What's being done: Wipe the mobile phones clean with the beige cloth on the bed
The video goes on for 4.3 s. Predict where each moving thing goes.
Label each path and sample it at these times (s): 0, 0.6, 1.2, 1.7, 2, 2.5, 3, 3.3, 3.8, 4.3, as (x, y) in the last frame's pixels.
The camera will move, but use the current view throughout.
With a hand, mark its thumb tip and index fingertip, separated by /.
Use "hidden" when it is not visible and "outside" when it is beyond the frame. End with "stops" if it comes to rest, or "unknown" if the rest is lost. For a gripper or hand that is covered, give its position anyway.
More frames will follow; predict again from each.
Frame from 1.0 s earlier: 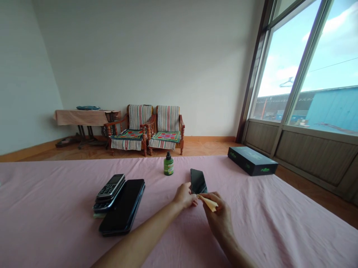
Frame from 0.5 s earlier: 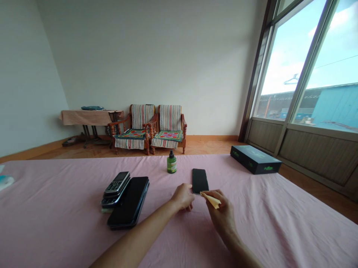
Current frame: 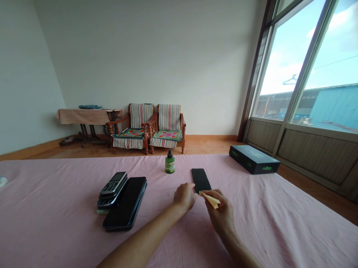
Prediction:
dark blue smartphone: (126, 201) (130, 200) (131, 200) (130, 204) (129, 201) (156, 205) (166, 217) (169, 215) (174, 220) (178, 219)
beige cloth: (211, 200) (201, 210) (202, 211) (201, 211) (202, 211) (201, 212) (188, 197) (181, 182) (185, 201) (187, 205)
left hand: (198, 192)/(195, 187) (140, 216)/(141, 195) (130, 212)/(133, 198) (128, 219)/(128, 203) (119, 215)/(124, 201) (155, 214)/(159, 205) (165, 244)/(167, 207) (158, 252)/(171, 218) (168, 257)/(172, 237) (173, 250)/(178, 240)
right hand: (206, 198)/(200, 194) (197, 208)/(190, 205) (198, 209)/(189, 206) (195, 209)/(190, 207) (194, 208)/(190, 208) (196, 210)/(189, 208) (183, 195)/(177, 194) (175, 180)/(173, 180) (185, 200)/(181, 198) (188, 204)/(181, 203)

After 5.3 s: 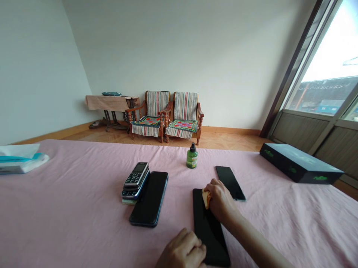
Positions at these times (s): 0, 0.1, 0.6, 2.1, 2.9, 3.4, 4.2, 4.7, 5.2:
dark blue smartphone: (210, 226) (210, 226) (209, 227) (209, 227) (210, 228) (206, 219) (208, 227) (209, 229) (209, 225)
beige cloth: (206, 198) (205, 198) (195, 198) (197, 199) (198, 208) (208, 248) (203, 208) (204, 224) (213, 197)
left hand: (203, 254)/(206, 253) (203, 254)/(206, 254) (203, 256)/(207, 256) (199, 261)/(203, 259) (200, 264)/(202, 263) (191, 266)/(194, 250) outside/(203, 248) stops
right hand: (210, 195)/(200, 196) (210, 195)/(201, 196) (204, 194)/(195, 198) (203, 197)/(190, 195) (204, 202)/(191, 204) (205, 238)/(198, 249) (204, 203)/(193, 203) (204, 217)/(193, 218) (211, 194)/(207, 194)

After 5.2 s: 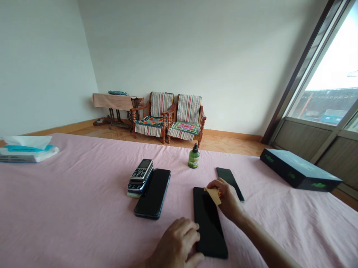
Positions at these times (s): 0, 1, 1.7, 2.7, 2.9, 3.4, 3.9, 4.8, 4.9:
dark blue smartphone: (209, 221) (208, 223) (212, 223) (211, 225) (211, 224) (216, 227) (215, 228) (199, 219) (198, 219)
beige cloth: (214, 195) (199, 204) (208, 200) (199, 200) (200, 199) (209, 198) (220, 215) (205, 206) (206, 214)
left hand: (198, 263)/(203, 243) (199, 263)/(203, 244) (206, 259)/(211, 246) (204, 256)/(213, 249) (204, 255)/(213, 249) (200, 257)/(211, 245) (207, 264)/(210, 249) (191, 253)/(193, 243) (192, 253)/(193, 246)
right hand: (211, 192)/(208, 192) (206, 198)/(197, 199) (213, 196)/(204, 196) (205, 195)/(194, 194) (207, 194)/(197, 195) (219, 195)/(206, 196) (227, 218)/(212, 208) (210, 203)/(201, 202) (214, 212)/(203, 210)

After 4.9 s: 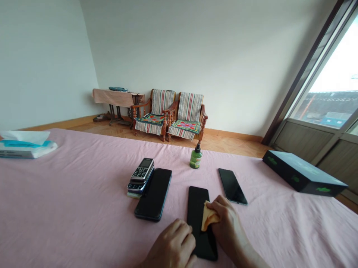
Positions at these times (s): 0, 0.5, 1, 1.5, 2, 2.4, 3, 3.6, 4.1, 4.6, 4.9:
beige cloth: (209, 217) (211, 211) (211, 211) (211, 224) (206, 217) (207, 210) (207, 204) (212, 251) (211, 246) (206, 235) (209, 254)
left hand: (194, 258)/(195, 250) (198, 257)/(200, 253) (198, 260)/(200, 254) (197, 259)/(199, 254) (195, 261)/(198, 257) (194, 257)/(200, 253) (191, 260)/(197, 226) (191, 260)/(195, 217) stops
right hand: (217, 215)/(205, 212) (218, 209)/(206, 205) (219, 210)/(206, 205) (216, 217)/(206, 222) (216, 217)/(200, 210) (209, 204)/(198, 202) (214, 206)/(199, 196) (204, 240)/(197, 241) (202, 237)/(195, 236) (204, 228)/(192, 226) (196, 248)/(191, 246)

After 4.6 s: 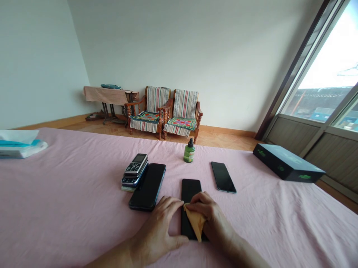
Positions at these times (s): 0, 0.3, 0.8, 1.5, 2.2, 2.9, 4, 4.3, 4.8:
dark blue smartphone: (194, 208) (193, 206) (192, 207) (192, 207) (193, 208) (194, 208) (193, 209) (194, 209) (187, 201)
beige cloth: (196, 221) (198, 237) (205, 236) (201, 250) (215, 241) (210, 218) (211, 260) (211, 225) (201, 214)
left hand: (183, 245)/(188, 207) (186, 245)/(189, 206) (183, 245)/(188, 205) (176, 239)/(191, 206) (176, 241)/(189, 206) (187, 242)/(189, 205) (188, 243)/(189, 206) (184, 243)/(193, 212) (184, 237)/(192, 209)
right hand: (195, 216)/(183, 214) (186, 233)/(181, 231) (197, 237)/(191, 238) (204, 244)/(184, 250) (207, 240)/(199, 245) (202, 215)/(198, 217) (201, 258)/(194, 252) (200, 220)/(198, 219) (189, 209)/(189, 207)

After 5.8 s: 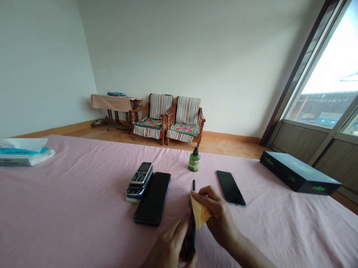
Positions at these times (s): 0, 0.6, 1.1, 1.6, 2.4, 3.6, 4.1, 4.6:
dark blue smartphone: (192, 218) (190, 215) (190, 217) (193, 219) (191, 219) hidden (194, 210) (194, 213)
beige cloth: (200, 211) (206, 215) (199, 206) (198, 217) (202, 216) (201, 200) (200, 246) (201, 262)
left hand: (185, 256)/(194, 211) (183, 254)/(193, 211) (182, 249)/(193, 215) (182, 249)/(196, 224) (183, 247)/(195, 213) unknown
right hand: (202, 207)/(188, 196) (203, 211)/(192, 204) (206, 206)/(190, 192) (206, 212)/(193, 202) (205, 211)/(194, 201) (199, 196)/(192, 189) (195, 241)/(189, 228) (200, 260)/(189, 247)

